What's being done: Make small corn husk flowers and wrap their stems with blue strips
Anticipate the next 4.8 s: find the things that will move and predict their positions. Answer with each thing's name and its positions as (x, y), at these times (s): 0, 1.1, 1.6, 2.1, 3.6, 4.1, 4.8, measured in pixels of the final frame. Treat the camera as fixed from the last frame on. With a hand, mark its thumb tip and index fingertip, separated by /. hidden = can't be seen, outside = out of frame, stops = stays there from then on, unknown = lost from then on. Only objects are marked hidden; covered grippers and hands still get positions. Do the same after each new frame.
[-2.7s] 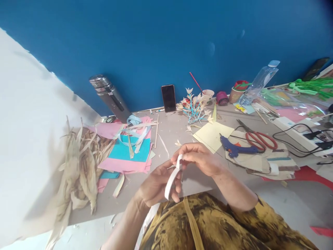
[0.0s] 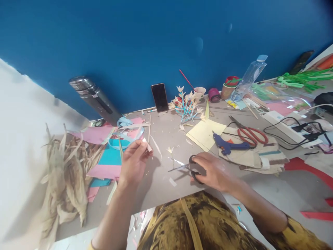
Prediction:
black-handled scissors: (188, 167) (199, 164) (199, 164) hidden hidden hidden hidden
short piece of double-sided tape: (148, 145) (176, 156) (178, 158) (176, 153) (169, 152) (171, 149) (170, 144)
left hand: (151, 145)/(150, 151) (177, 153)/(174, 155) (181, 155)/(177, 155) (176, 151)/(173, 148) (171, 152)/(167, 149) (171, 150)/(168, 146) (171, 145)/(168, 142)
right hand: (194, 174)/(193, 165) (197, 156)/(193, 159) (186, 161)/(183, 165) (180, 166)/(179, 170) (175, 165)/(178, 176) (175, 161)/(180, 172) (175, 155)/(182, 164)

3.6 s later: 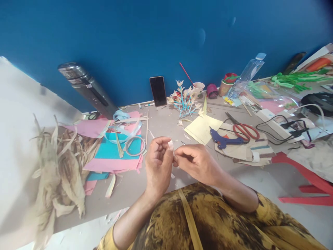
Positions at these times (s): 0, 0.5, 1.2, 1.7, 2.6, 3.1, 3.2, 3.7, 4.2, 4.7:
short piece of double-sided tape: (171, 146) (171, 143) (171, 139) (169, 135) (165, 133) (165, 133) (165, 133) (168, 134) (168, 139) (161, 139)
left hand: (172, 146)/(169, 143) (172, 144)/(169, 140) (172, 139)/(169, 137) (171, 135)/(168, 134) (166, 132)/(163, 131) (165, 133)/(162, 131) (165, 133)/(161, 131) (170, 135)/(165, 132) (164, 137)/(162, 134) (161, 136)/(160, 138)
right hand: (176, 159)/(179, 169) (176, 155)/(181, 165) (176, 149)/(182, 157) (175, 146)/(180, 154) (171, 141)/(172, 148) (172, 143)/(173, 150) (172, 143)/(174, 150) (173, 143)/(171, 149) (174, 141)/(174, 148) (171, 142)/(169, 149)

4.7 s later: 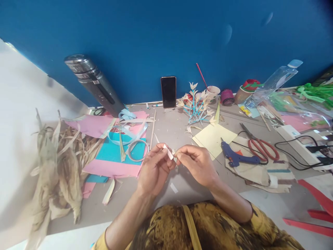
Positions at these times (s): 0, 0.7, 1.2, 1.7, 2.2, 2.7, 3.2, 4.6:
short piece of double-sided tape: (169, 152) (173, 153) (176, 152) (178, 154) (179, 155) (180, 155) (179, 153) (179, 160)
left hand: (170, 150)/(167, 150) (174, 150)/(169, 148) (177, 153)/(172, 150) (171, 156)/(177, 156) (172, 161)/(183, 159) (174, 160)/(183, 159) (176, 157)/(180, 155) (180, 159)/(177, 159)
right hand: (180, 156)/(177, 164) (181, 161)/(178, 166) (185, 154)/(178, 159) (181, 154)/(178, 159) (181, 156)/(180, 160) (183, 156)/(182, 161) (182, 154)/(183, 161) (185, 163)/(182, 166)

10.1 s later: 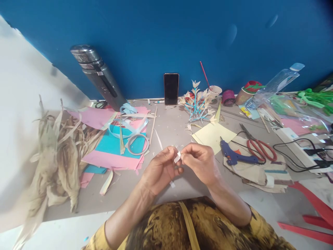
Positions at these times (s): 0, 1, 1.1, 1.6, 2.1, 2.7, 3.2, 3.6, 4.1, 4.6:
short piece of double-sided tape: (177, 157) (175, 159) (176, 159) (177, 149) (188, 155) (182, 165) (182, 170) (174, 175) (162, 165) hidden
small corn husk flower: hidden (174, 150) (174, 150) (174, 150) (174, 150) (174, 150) (174, 150) (174, 150) (172, 149) (166, 153)
left hand: (178, 152)/(176, 155) (175, 160)/(176, 164) (175, 160)/(176, 164) (167, 152)/(165, 155) (147, 150)/(148, 145) (181, 164)/(177, 155) (183, 173)/(183, 171) (174, 173)/(174, 173) (162, 163)/(162, 163) (168, 160)/(167, 164)
right hand: (183, 158)/(182, 160) (182, 161)/(180, 166) (182, 160)/(181, 165) (188, 150)/(189, 152) (193, 154)/(194, 154) (185, 163)/(185, 167) (185, 166)/(185, 170) (191, 156)/(186, 158) (178, 157)/(178, 160) (173, 158)/(173, 159)

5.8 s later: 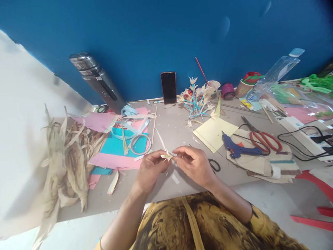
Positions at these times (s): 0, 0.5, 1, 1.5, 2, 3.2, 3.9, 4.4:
small corn husk flower: (168, 156) (170, 153) (171, 150) (172, 151) (170, 151) (171, 150) (168, 152) (169, 159)
left hand: (172, 161)/(171, 161) (175, 159)/(172, 161) (174, 155)/(173, 158) (171, 155)/(172, 158) (173, 157)/(173, 157) (176, 160)/(176, 156) (173, 157)/(172, 158) (173, 160)/(173, 159)
right hand: (174, 158)/(173, 155) (181, 153)/(176, 158) (182, 150)/(177, 156) (180, 150)/(176, 156) (180, 153)/(177, 159) (179, 154)/(175, 158) (179, 161)/(171, 155) (181, 164)/(172, 161)

